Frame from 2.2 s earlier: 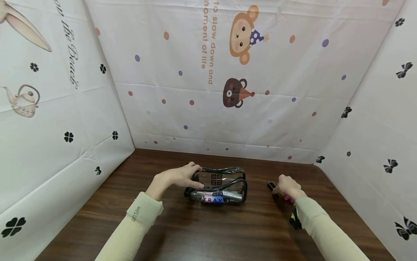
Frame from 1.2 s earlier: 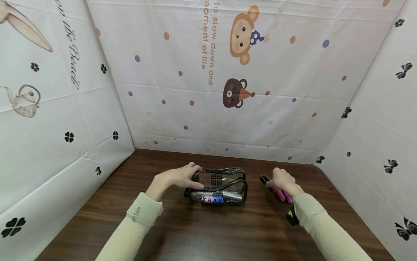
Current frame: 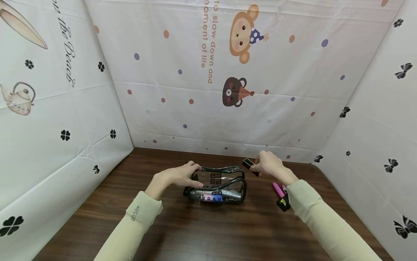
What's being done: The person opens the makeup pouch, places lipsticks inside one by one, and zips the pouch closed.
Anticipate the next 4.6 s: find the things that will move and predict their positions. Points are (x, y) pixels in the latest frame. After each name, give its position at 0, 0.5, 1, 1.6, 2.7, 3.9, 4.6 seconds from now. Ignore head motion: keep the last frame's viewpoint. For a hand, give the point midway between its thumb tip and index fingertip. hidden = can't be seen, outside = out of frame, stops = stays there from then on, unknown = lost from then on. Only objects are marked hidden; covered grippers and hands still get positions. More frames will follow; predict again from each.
black and gold lipstick: (250, 165) (237, 162) (220, 166) (208, 174) (208, 195) stops
pink lipstick tube: (278, 190) (278, 190) (278, 190) (278, 190) hidden (268, 187) (261, 178)
right hand: (257, 172) (244, 168) (226, 172) (213, 178) (252, 170) (275, 192) (269, 185)

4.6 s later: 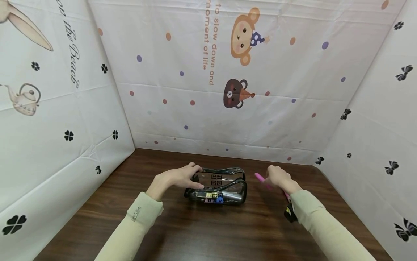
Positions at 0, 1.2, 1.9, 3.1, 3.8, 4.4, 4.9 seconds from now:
pink lipstick tube: (261, 179) (239, 164) (220, 173) (213, 187) stops
pink lipstick tube: (287, 196) (287, 196) (287, 196) (287, 196) (287, 196) (282, 193) (274, 188)
right hand: (270, 186) (245, 171) (226, 179) (236, 167) (287, 190) (287, 196) (280, 190)

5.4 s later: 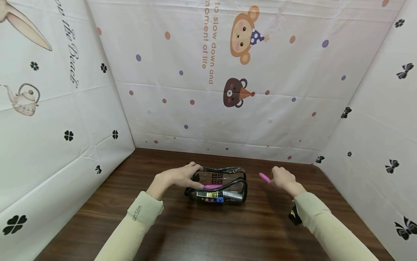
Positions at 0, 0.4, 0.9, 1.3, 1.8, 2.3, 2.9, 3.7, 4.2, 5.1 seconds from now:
pink lipstick tube: (267, 179) (261, 174) (256, 169) (250, 167) (240, 166) (234, 170) (234, 190) stops
blue and pink gradient lipstick: (294, 191) (294, 191) (294, 191) (294, 191) (294, 191) (294, 191) (294, 191) (294, 191) (293, 192) (275, 179)
right hand: (274, 184) (268, 180) (262, 175) (257, 173) (247, 173) (240, 176) (253, 171) (298, 192) (299, 198) (280, 185)

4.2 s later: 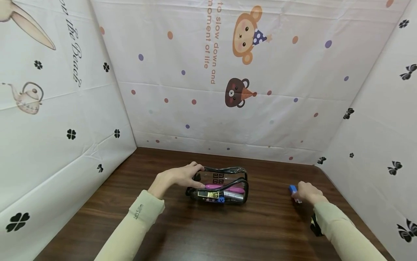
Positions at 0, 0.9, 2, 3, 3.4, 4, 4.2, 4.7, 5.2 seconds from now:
blue and pink gradient lipstick: (295, 193) (276, 179) (252, 163) (223, 174) (217, 178) (216, 187) stops
right hand: (301, 198) (281, 186) (257, 170) (227, 179) (221, 183) (249, 170) (253, 182) (251, 191) (250, 189)

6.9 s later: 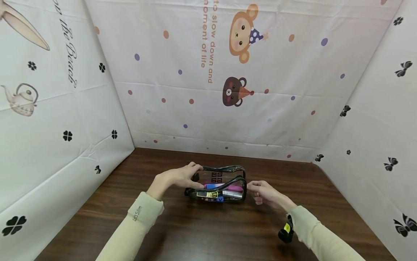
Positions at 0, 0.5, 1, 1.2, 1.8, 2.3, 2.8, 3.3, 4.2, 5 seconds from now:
clear makeup pouch with black trim: (218, 184) (218, 185) (218, 185) (218, 185) (218, 186) (218, 185) (219, 186) (221, 188) (241, 204) (242, 205)
black and gold lipstick: (209, 194) (209, 194) (209, 194) (209, 194) (209, 194) (209, 194) (209, 194) (213, 196) (245, 211) (246, 211)
pink lipstick tube: (234, 188) (234, 188) (234, 188) (234, 188) (234, 188) (234, 188) (234, 188) (235, 187) (227, 193) (228, 194)
blue and pink gradient lipstick: (214, 186) (214, 186) (214, 186) (214, 186) (214, 186) hidden hidden hidden (236, 202) (237, 203)
left hand: (204, 180) (204, 180) (205, 180) (208, 180) (214, 187) (215, 180) (217, 182) (220, 180) (226, 170) (225, 171)
right hand: (248, 190) (252, 192) (250, 193) (250, 191) (250, 188) (248, 177) (246, 176) (247, 172) (230, 167) (231, 171)

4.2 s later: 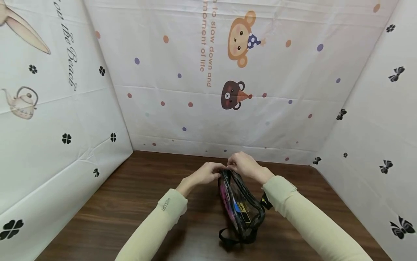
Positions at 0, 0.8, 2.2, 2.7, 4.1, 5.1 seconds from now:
clear makeup pouch with black trim: (240, 207) (241, 207) (234, 207) (235, 207) (230, 201) (227, 198)
black and gold lipstick: (244, 213) (245, 213) (239, 209) (239, 209) (234, 202) (231, 198)
blue and pink gradient lipstick: (235, 204) (236, 205) (230, 202) (231, 202) (227, 200) (224, 197)
right hand: (229, 170) (230, 174) (233, 179) (234, 180) (232, 182) (230, 188)

